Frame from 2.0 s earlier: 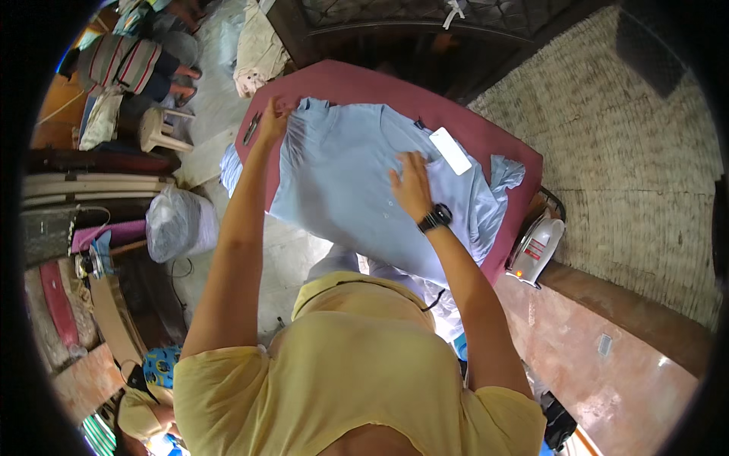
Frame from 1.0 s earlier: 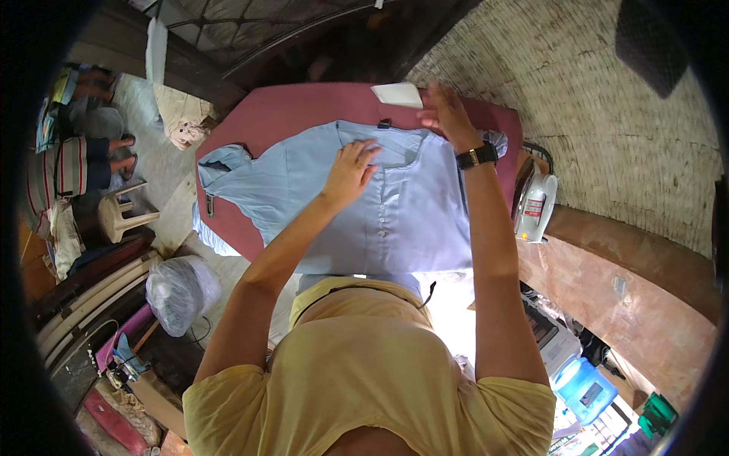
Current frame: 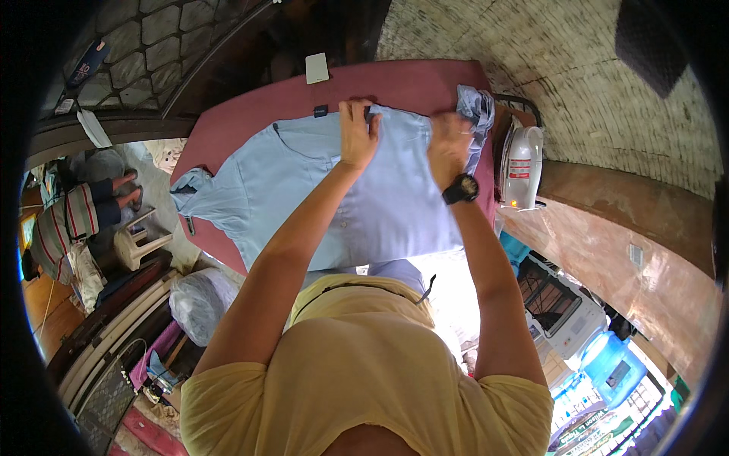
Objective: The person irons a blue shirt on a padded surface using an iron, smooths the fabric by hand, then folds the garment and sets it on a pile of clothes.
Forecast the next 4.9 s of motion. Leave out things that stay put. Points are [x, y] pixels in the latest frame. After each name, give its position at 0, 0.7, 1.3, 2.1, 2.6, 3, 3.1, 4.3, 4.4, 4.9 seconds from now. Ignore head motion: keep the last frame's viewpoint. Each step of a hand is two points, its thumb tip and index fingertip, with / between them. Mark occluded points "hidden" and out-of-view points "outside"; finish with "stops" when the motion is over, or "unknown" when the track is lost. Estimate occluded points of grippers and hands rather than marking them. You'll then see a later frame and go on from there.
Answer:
light blue shirt: [353, 188] [363, 198] [362, 194] [366, 200] [362, 196] [360, 198] [362, 198] [343, 190] stops
white electric iron: [521, 166] [521, 166] [521, 166] [521, 166] [521, 166] [521, 166] [519, 159] [426, 135] [424, 140] [410, 160]
left hand: [379, 119]/[375, 104] [420, 155]/[424, 130] [411, 119]/[409, 107] [406, 112]/[411, 109] [409, 136]/[415, 128] [417, 164]/[421, 126] [416, 159]/[420, 123] [380, 101]/[378, 96] [380, 101]/[378, 96] [375, 95]/[378, 90]
right hand: [431, 133]/[435, 121] [480, 130]/[495, 127] [442, 206]/[463, 205] [403, 176]/[414, 158] [384, 177]/[392, 150] [430, 188]/[439, 172] [516, 148]/[538, 150] [414, 110]/[441, 126] [412, 114]/[440, 130] [394, 149]/[422, 154]

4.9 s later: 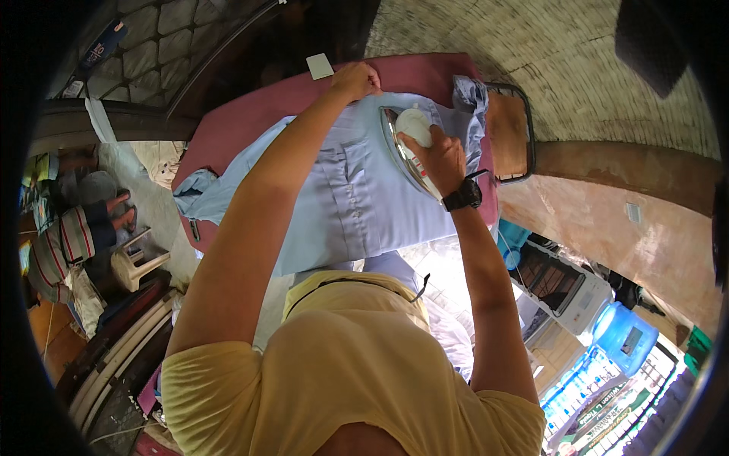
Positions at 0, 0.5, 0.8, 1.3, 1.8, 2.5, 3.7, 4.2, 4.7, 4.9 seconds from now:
white electric iron: [417, 146] [388, 105] [383, 101] [382, 103] [391, 104] [395, 100] [398, 106] [383, 104] stops
cardboard hang tag: [320, 66] [320, 66] [320, 66] [320, 66] [348, 114] [347, 167] stops
left hand: [374, 90]/[377, 86] [320, 84]/[317, 77] [291, 122]/[277, 116] [338, 97]/[321, 94] [310, 135]/[326, 128] [322, 141]/[328, 133] [334, 111]/[321, 114] [331, 111]/[320, 112] [328, 112]/[322, 114] [325, 111]/[315, 108]
right hand: [402, 135]/[428, 139] [372, 96]/[404, 96] [367, 98]/[397, 91] [362, 96]/[393, 89] [376, 102]/[401, 89] [377, 95]/[403, 86] [385, 113]/[402, 97] [372, 113]/[381, 92] [369, 111]/[381, 90] [366, 105]/[383, 87]

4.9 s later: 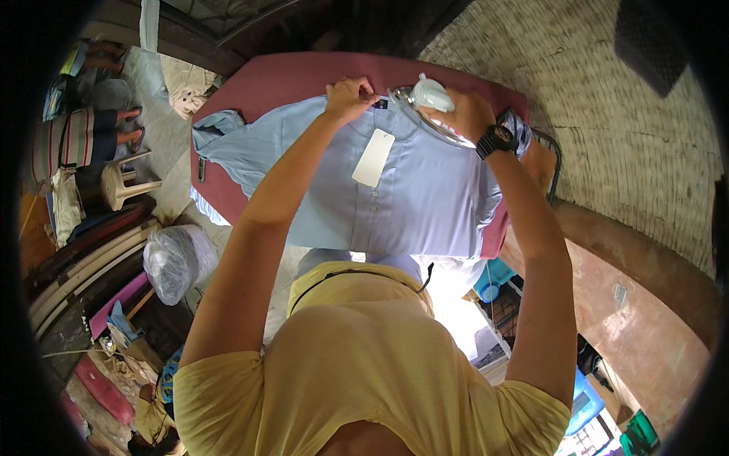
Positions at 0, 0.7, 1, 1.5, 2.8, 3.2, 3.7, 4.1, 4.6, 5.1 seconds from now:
white electric iron: [437, 109] [435, 117] [447, 130] [447, 150] [452, 124] [449, 124] [442, 126] [440, 127] [405, 148] [381, 131]
cardboard hang tag: [374, 157] [374, 151] [379, 86] [377, 53] stops
left hand: [376, 97]/[368, 91] [379, 154]/[366, 128] [370, 78]/[367, 78] [397, 150]/[398, 143] [390, 152]/[392, 145] [383, 138]/[381, 133] [323, 119]/[326, 110] [366, 142]/[367, 130] [322, 99]/[316, 86] [331, 90]/[326, 85]
right hand: [423, 110]/[443, 98] [419, 110]/[442, 103] [431, 118]/[453, 119] [428, 145]/[452, 138] [451, 109]/[455, 115] [446, 109]/[452, 115] [438, 113]/[444, 119] [438, 108]/[446, 118] [389, 154]/[413, 128] [359, 132]/[389, 123]

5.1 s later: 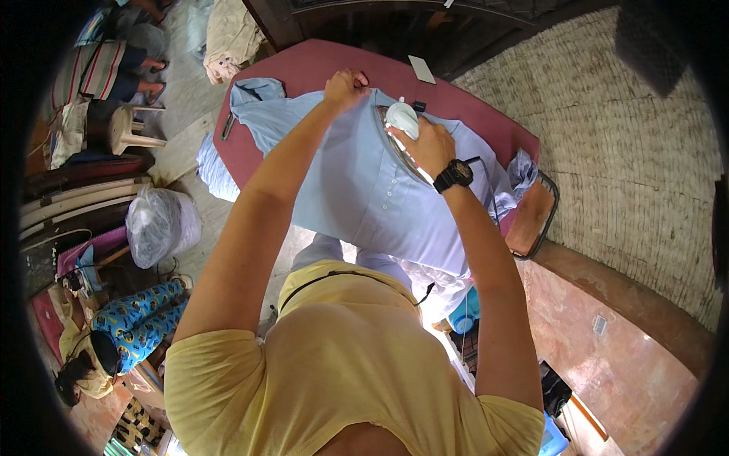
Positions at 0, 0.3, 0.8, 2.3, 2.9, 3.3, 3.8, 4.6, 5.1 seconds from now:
light blue shirt: [379, 180] [380, 180] [372, 178] [378, 175] [368, 173] [365, 174] [363, 173] [363, 173] [377, 174]
white electric iron: [408, 137] [404, 132] [378, 119] [448, 147] [363, 119] [353, 118] [346, 139] [349, 119] [501, 215]
left hand: [366, 92]/[363, 86] [368, 90]/[368, 84] [333, 90]/[324, 86] [372, 98]/[374, 87] [334, 93]/[325, 88] [328, 86]/[327, 84] [335, 92]/[340, 89] stops
right hand: [390, 132]/[416, 132] [385, 127]/[411, 127] [366, 117]/[394, 115] [439, 143]/[455, 147] [360, 102]/[383, 117] [356, 103]/[378, 117] [349, 120]/[366, 137] [351, 102]/[371, 119] [509, 198]/[525, 211]

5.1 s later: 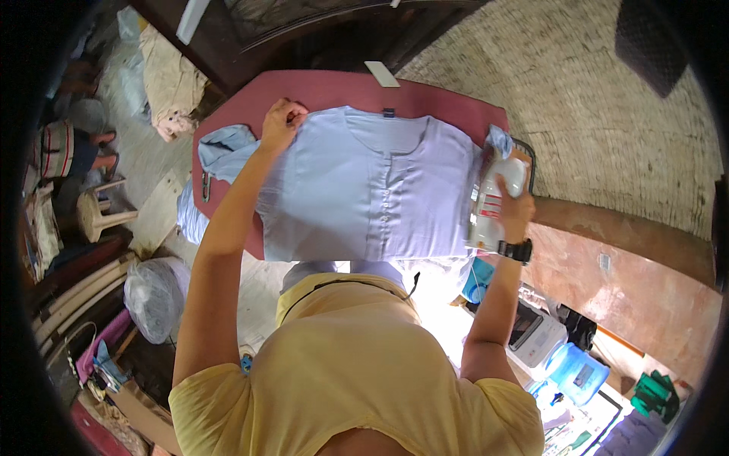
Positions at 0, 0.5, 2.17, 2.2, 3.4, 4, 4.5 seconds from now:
light blue shirt: [367, 188] [373, 187] [350, 189] [350, 189] [378, 189] [366, 189] [357, 191]
white electric iron: [497, 199] [529, 197] [522, 198] [522, 198] [521, 194] [491, 191] [352, 158]
left hand: [304, 115]/[305, 111] [296, 114]/[296, 110] [302, 115]/[302, 113] [302, 115]/[303, 113] [350, 131]/[339, 107] [343, 125]/[336, 106] [331, 109]/[333, 95]
right hand: [497, 179]/[513, 185] [529, 177]/[539, 184] [342, 112]/[350, 112] [342, 112]/[350, 111] [526, 186]/[538, 196] [489, 173]/[487, 174] [348, 133]/[363, 146]

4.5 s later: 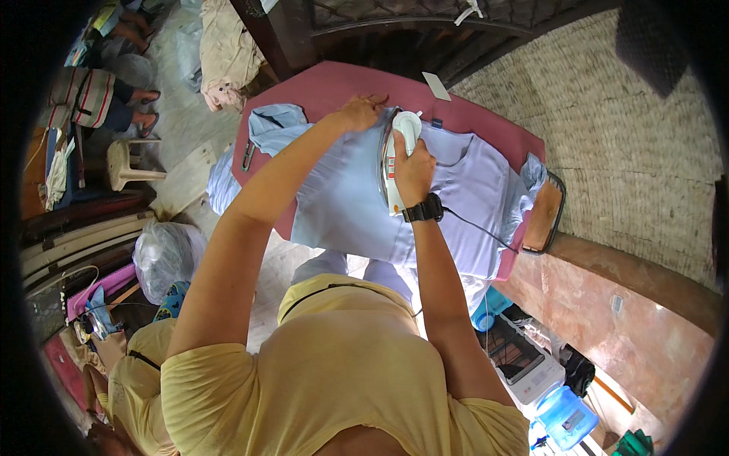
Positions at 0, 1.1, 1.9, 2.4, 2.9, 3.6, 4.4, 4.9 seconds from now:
light blue shirt: [393, 194] [390, 191] [390, 190] [395, 191] [397, 190] [416, 194] [439, 194] [428, 196]
white electric iron: [401, 154] [379, 120] [356, 118] [364, 114] [371, 145] [488, 168] [514, 178] [523, 151]
cardboard hang tag: [436, 85] [436, 85] [436, 85] [436, 85] [436, 85] [436, 85] [441, 75] [436, 180]
left hand: [382, 110]/[385, 98] [348, 115]/[339, 114] [333, 110]/[334, 107] [336, 107]/[337, 103] [332, 107]/[335, 102] [423, 210]/[435, 188] [438, 100]/[431, 96] [378, 120]/[383, 106]
right hand: [398, 133]/[409, 149] [377, 100]/[393, 112] [352, 96]/[369, 106] [355, 92]/[372, 106] [358, 124]/[372, 133] [471, 156]/[480, 157] [491, 164]/[494, 165] [482, 130]/[486, 130]

